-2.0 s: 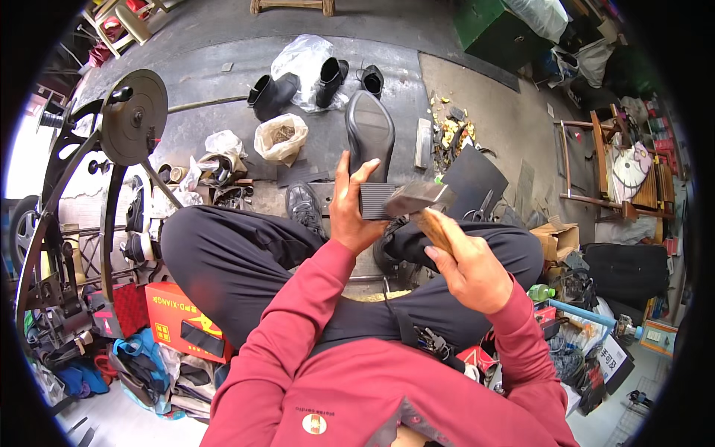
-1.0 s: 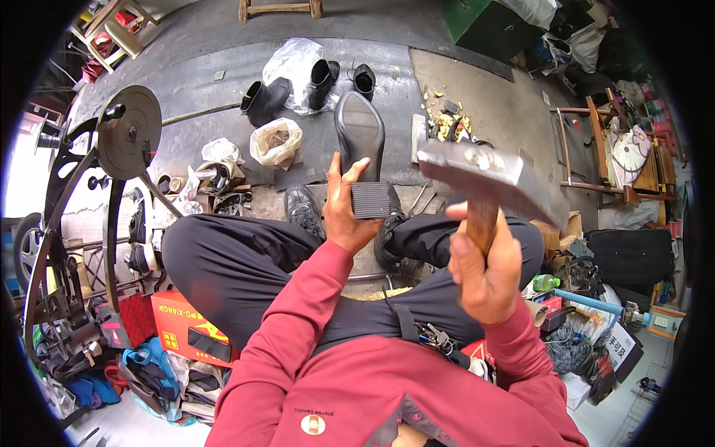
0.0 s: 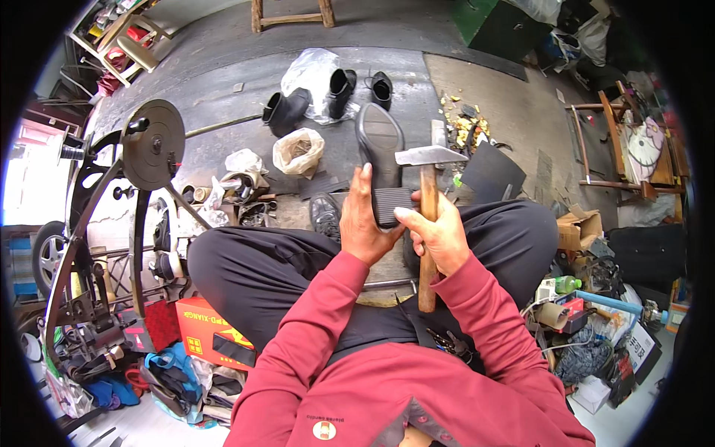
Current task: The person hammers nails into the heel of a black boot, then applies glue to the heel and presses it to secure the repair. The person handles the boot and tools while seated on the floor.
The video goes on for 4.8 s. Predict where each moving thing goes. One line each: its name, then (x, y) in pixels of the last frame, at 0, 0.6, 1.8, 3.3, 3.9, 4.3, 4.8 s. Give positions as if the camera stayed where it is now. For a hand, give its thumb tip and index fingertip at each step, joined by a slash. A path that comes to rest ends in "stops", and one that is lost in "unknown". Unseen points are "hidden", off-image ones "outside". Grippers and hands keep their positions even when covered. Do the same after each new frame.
black boot with ribbed heel: (382, 160) (370, 169) (359, 174) (373, 177) (373, 176) (377, 167) (381, 161)
wooden-handled hammer: (429, 201) (419, 212) (405, 225) (423, 216) (423, 216) (422, 211) (428, 204)
left hand: (401, 222)/(366, 167) (289, 165)/(290, 164) (280, 168)/(275, 168) (283, 161)/(282, 159) (284, 157)/(282, 156) (287, 143)/(285, 143) (310, 161)/(320, 152)
right hand: (402, 212)/(411, 198) (398, 242)/(402, 221) (382, 249)/(386, 227) (401, 248)/(405, 224) (400, 247)/(405, 225) (403, 237)/(404, 215) (413, 221)/(410, 197)

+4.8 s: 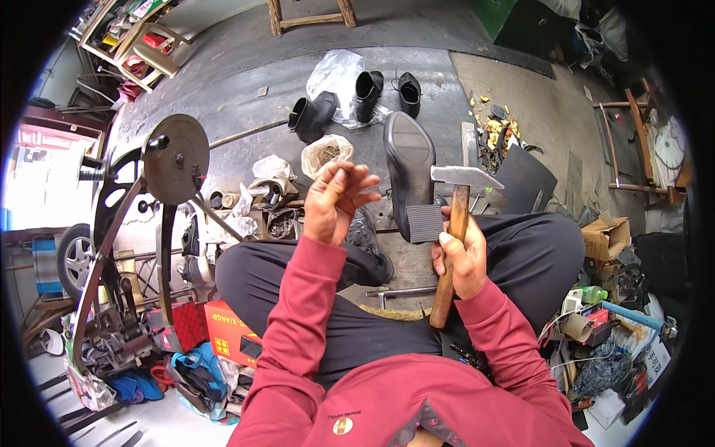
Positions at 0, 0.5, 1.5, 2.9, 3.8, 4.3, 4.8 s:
wooden-handled hammer: (458, 218) (466, 213) (465, 218) (442, 225) (439, 226) (471, 236) (462, 254)
small nail: hidden hidden hidden (383, 239) (393, 242) (403, 234) (414, 233)
left hand: (338, 173)/(348, 165) (408, 244)/(404, 243) (425, 207)/(420, 202) (385, 241)/(381, 233) (392, 248)/(392, 235) (403, 240)/(401, 230) (412, 239)/(408, 232)
right hand: (443, 236)/(441, 210) (452, 222)/(452, 200) (457, 200)/(454, 190) (406, 248)/(426, 213) (406, 252)/(426, 216) (466, 261)/(467, 222) (472, 283)/(471, 227)

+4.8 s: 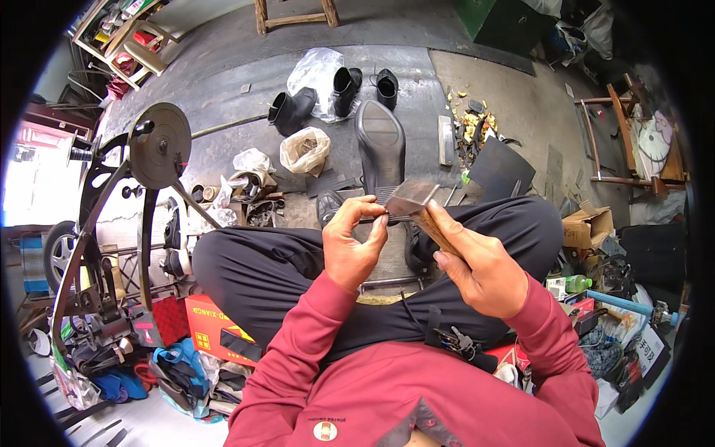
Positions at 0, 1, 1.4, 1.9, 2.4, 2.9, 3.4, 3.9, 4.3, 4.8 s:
wooden-handled hammer: (430, 226) (436, 227) (441, 225) (446, 210) (444, 211) (444, 205) (447, 205) (428, 206) (436, 200) (429, 209)
left hand: (384, 219)/(379, 212) (383, 212)/(381, 201) (418, 212)/(374, 160) (417, 206)/(390, 162) (407, 203)/(382, 179) (400, 196)/(378, 176) (400, 196)/(381, 174) (407, 198)/(389, 173) stops
right hand: (442, 257)/(436, 196) (445, 253)/(439, 202) (448, 256)/(442, 204) (448, 238)/(446, 187) (444, 234)/(441, 182) (449, 228)/(439, 178) (451, 228)/(439, 177) (438, 231)/(420, 178) (447, 228)/(431, 174) (440, 233)/(423, 182)

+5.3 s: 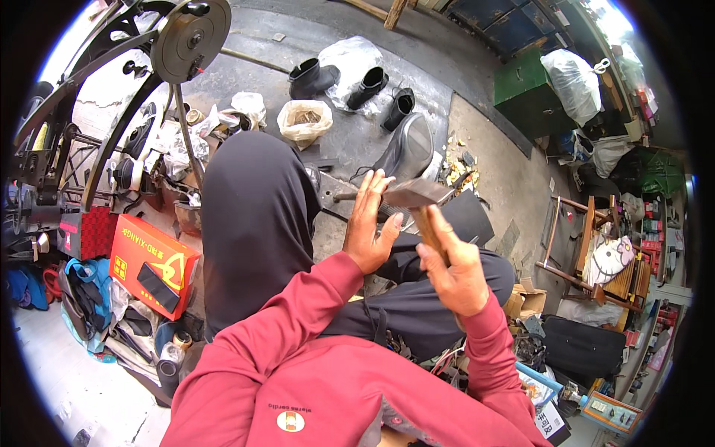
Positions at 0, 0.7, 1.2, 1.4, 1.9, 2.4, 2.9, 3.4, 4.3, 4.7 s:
black boot with ribbed heel: (408, 154) (407, 156) (408, 158) (408, 158) (405, 158) (405, 158) (404, 159) (403, 160) (399, 161) (393, 166)
wooden-handled hammer: (426, 221) (424, 222) (446, 221) (432, 219) (419, 227) (415, 227) (427, 214) (474, 229) (422, 214) (415, 219)
left hand: (401, 217)/(391, 177) (401, 217)/(390, 178) (398, 217)/(386, 177) (398, 216)/(386, 178) (400, 230)/(386, 174) (394, 213)/(393, 165) (396, 216)/(393, 166) (394, 214)/(388, 162) (356, 224)/(344, 195) (284, 175)/(276, 167)
right hand: (423, 245)/(433, 196) (421, 247)/(433, 195) (436, 243)/(455, 193) (426, 246)/(440, 196) (418, 256)/(423, 208) (410, 252)/(414, 225) (422, 241)/(426, 217) (452, 245)/(456, 223) (401, 213)/(407, 207) (391, 228)/(398, 217)

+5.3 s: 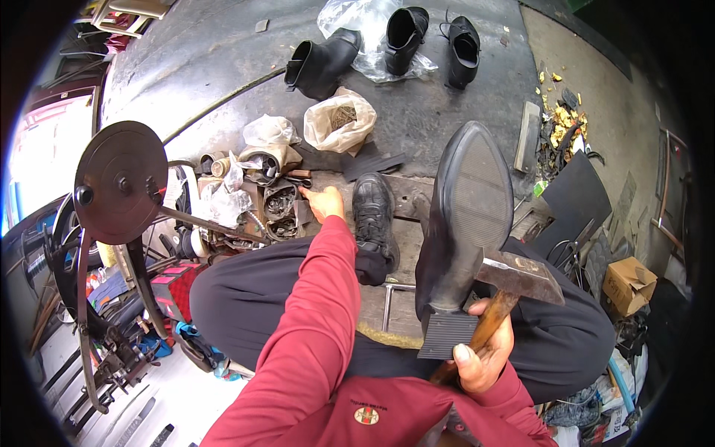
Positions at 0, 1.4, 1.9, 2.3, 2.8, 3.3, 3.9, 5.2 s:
black boot with ribbed heel: (466, 229) (445, 233) (435, 230) (435, 231) (440, 233) (451, 233) (457, 228) (458, 223)
wooden-handled hammer: (499, 304) (485, 315) (483, 321) (481, 320) (483, 321) (489, 311) (490, 304) (482, 293)
left hand: (325, 189)/(296, 185) (316, 167)/(315, 156) (288, 180)/(291, 170) (293, 173)/(296, 164) (300, 180)/(306, 175) (305, 180)/(311, 175) (304, 183)/(317, 172) (411, 338)/(413, 326)
right hand: (453, 351)/(471, 308) (433, 364)/(456, 318) (429, 370)/(450, 322) (429, 371)/(450, 321) (431, 370)/(452, 319) (437, 360)/(460, 316) (445, 346)/(465, 302) (452, 315)/(462, 271)

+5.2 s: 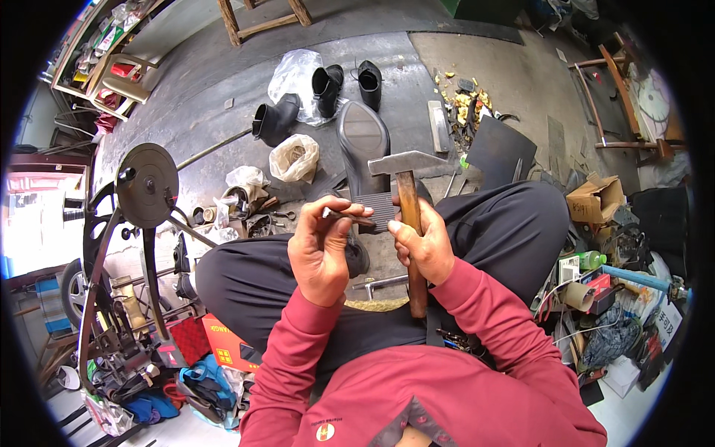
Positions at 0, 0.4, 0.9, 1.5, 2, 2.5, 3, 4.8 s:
wooden-handled hammer: (410, 207) (409, 209) (446, 205) (447, 212) (423, 202) (420, 214) (427, 213) (416, 210)
metal nail punch: (349, 217) (350, 217) (335, 210) (354, 211) (368, 214) (321, 205) (367, 209) (341, 180)
left hand: (348, 218)/(342, 202) (356, 220)/(358, 209) (351, 212)/(356, 206) (358, 214)/(366, 208) (359, 217)/(369, 210) (327, 202)/(335, 196) (378, 211)/(385, 206) (342, 176)/(350, 174)
right hand: (391, 224)/(392, 202) (389, 224)/(392, 204) (433, 219)/(426, 205) (448, 239)/(440, 208) (424, 231)/(426, 204) (396, 215)/(400, 203) (404, 216)/(405, 203) (391, 214)/(397, 200)

